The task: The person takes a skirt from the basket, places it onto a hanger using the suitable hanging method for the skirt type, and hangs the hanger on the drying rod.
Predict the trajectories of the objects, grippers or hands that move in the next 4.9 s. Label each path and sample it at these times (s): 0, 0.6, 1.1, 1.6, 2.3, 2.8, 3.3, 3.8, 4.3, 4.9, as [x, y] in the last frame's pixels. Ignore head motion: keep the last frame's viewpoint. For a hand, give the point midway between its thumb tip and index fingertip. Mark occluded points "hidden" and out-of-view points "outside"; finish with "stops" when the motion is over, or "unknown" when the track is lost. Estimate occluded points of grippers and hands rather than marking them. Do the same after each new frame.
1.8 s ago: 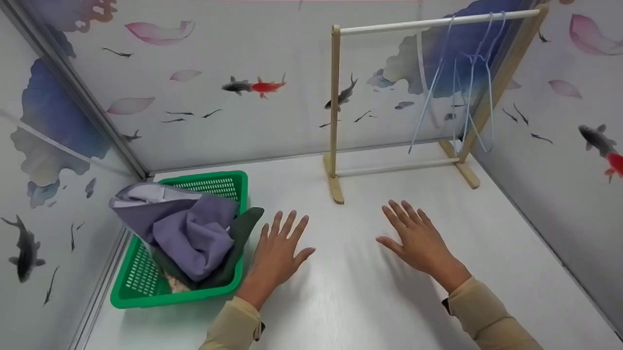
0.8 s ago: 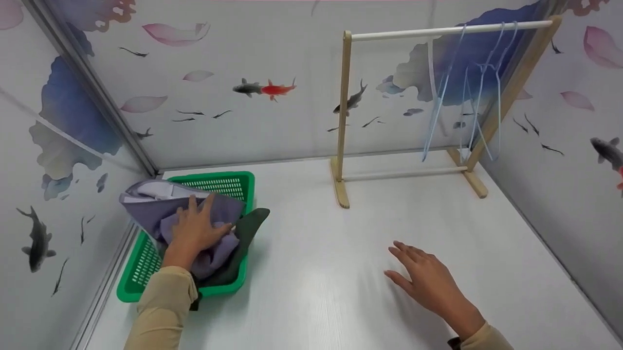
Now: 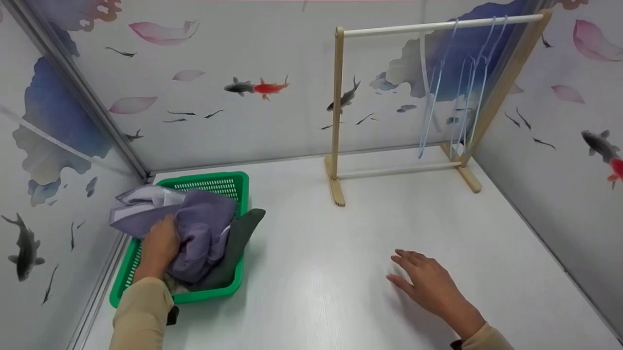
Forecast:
purple skirt: [187, 227] [201, 209] [223, 203] [269, 214] [299, 254] [336, 264] [362, 285] [363, 288] [365, 288] [363, 268]
left hand: [185, 223] [178, 189] [192, 162] [237, 161] [268, 179] [276, 194] unknown
right hand: [394, 267] [392, 268] [381, 265] [359, 268] [347, 290] [407, 237] [420, 221] [418, 230] [424, 227] [451, 222]

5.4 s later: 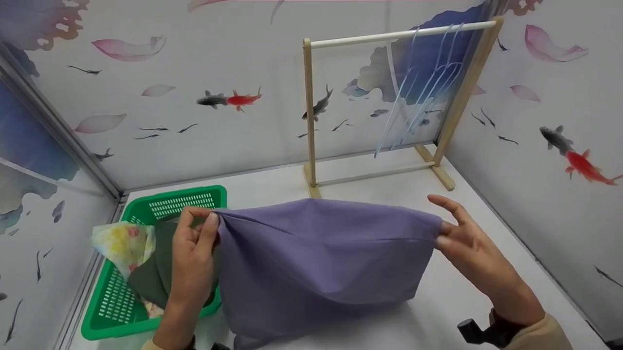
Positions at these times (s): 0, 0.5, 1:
purple skirt: [321, 264] [310, 268] [327, 279]
left hand: [223, 218] [186, 221] [148, 205]
right hand: [439, 218] [441, 235] [491, 233]

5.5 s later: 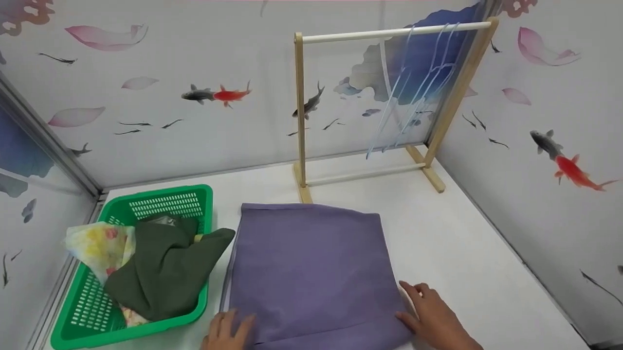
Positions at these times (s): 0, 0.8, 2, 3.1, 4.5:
light blue wire hanger: hidden hidden [394, 98] [397, 94] [413, 93]
left hand: [273, 328] [304, 321] stops
right hand: [398, 300] [372, 294] [376, 155] [377, 141] [404, 153]

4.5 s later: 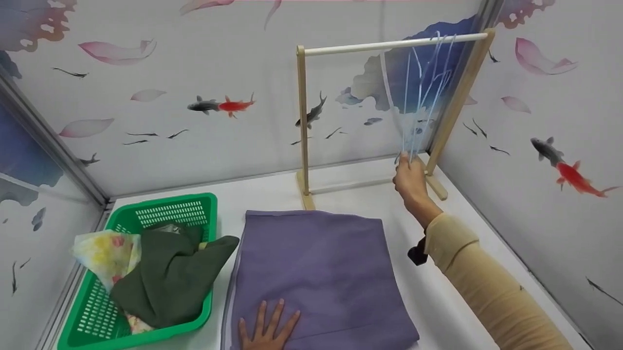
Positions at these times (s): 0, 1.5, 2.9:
light blue wire hanger: [413, 102] [407, 184] [406, 238]
right hand: [405, 161] [409, 246] [428, 297]

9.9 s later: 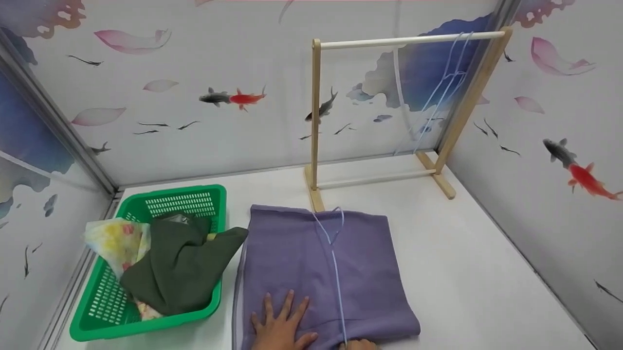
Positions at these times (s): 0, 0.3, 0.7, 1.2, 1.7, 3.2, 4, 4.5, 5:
purple skirt: [321, 277] [326, 276] [329, 262] [333, 257] [348, 280] [342, 305] [344, 303] [348, 312] [351, 314]
light blue wire hanger: hidden [340, 250] [351, 223] [343, 215] [350, 229] [356, 247] [362, 254] [361, 262] [361, 253]
left hand: [320, 315] [327, 315] [325, 307] [304, 270] [267, 229] [253, 258] [259, 263] [260, 259] [269, 247]

